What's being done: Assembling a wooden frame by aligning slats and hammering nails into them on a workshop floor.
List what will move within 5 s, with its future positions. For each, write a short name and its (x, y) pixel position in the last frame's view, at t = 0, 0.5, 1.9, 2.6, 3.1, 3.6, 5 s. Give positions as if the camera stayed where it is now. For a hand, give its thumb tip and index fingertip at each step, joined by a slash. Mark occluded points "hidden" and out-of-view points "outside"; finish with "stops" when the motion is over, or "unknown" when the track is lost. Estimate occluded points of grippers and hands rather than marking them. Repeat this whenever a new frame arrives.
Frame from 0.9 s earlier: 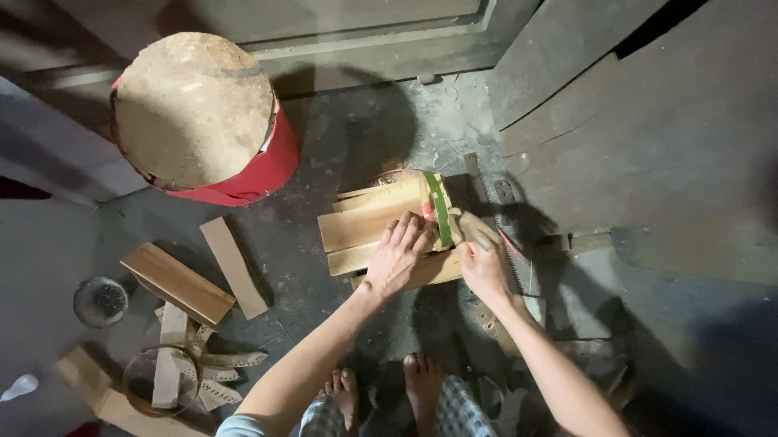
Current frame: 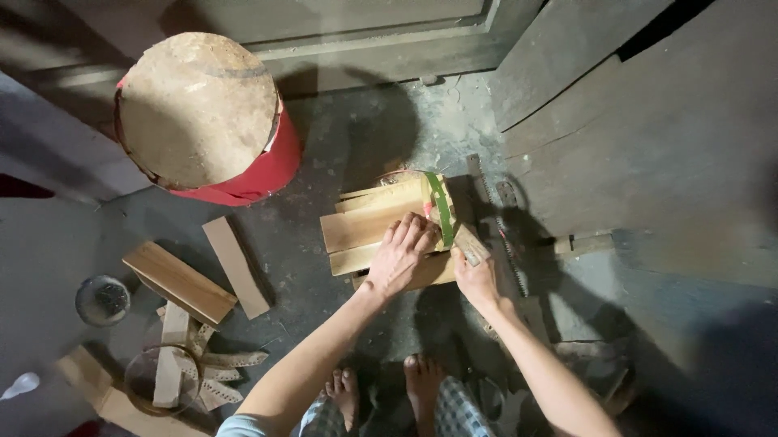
claw hammer with wooden handle: (472, 249) (468, 248) (479, 236) (479, 234) (475, 240) (477, 237) (493, 339)
left hand: (430, 255)/(431, 226) (430, 257)/(430, 227) (423, 247)/(433, 226) (425, 249)/(434, 227) (425, 250)/(433, 229) (428, 250)/(433, 225) (403, 260)/(417, 232)
right hand: (450, 243)/(453, 250) (447, 244)/(452, 241) (463, 245)/(462, 257) (462, 246)/(463, 259) (451, 241)/(447, 234) (463, 250)/(460, 257) (491, 256)/(486, 243)

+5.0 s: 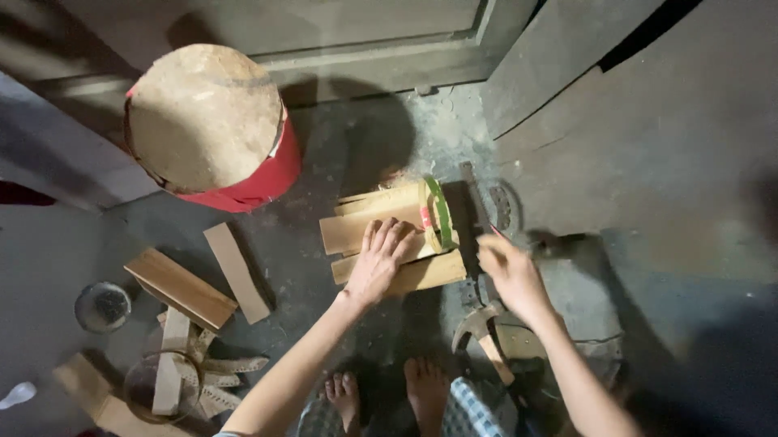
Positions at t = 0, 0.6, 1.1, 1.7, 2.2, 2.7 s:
wooden slat assembly with green hoop: (389, 228) (397, 236) (397, 243) stops
left hand: (399, 261)/(412, 234) (402, 231)/(387, 208) (400, 229)/(396, 214) (401, 231)/(400, 216) (402, 230)/(402, 213) (324, 262)/(317, 253)
right hand: (484, 256)/(480, 243) (439, 232)/(444, 219) (435, 222)/(440, 213) (436, 224)/(434, 223) (443, 226)/(441, 224) (443, 232)/(440, 226)

